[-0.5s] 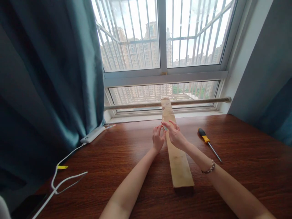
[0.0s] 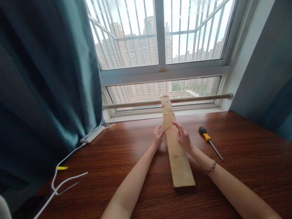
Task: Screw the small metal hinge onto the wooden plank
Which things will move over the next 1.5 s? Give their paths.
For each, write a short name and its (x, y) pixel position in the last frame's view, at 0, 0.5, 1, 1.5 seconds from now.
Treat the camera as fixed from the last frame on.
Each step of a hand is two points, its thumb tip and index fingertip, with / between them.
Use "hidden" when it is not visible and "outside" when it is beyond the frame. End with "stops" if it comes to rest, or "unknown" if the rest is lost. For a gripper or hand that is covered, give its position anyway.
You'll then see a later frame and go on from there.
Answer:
right hand: (179, 131)/(174, 121) (184, 131)/(179, 126) (182, 129)/(181, 123) (175, 128)/(172, 132)

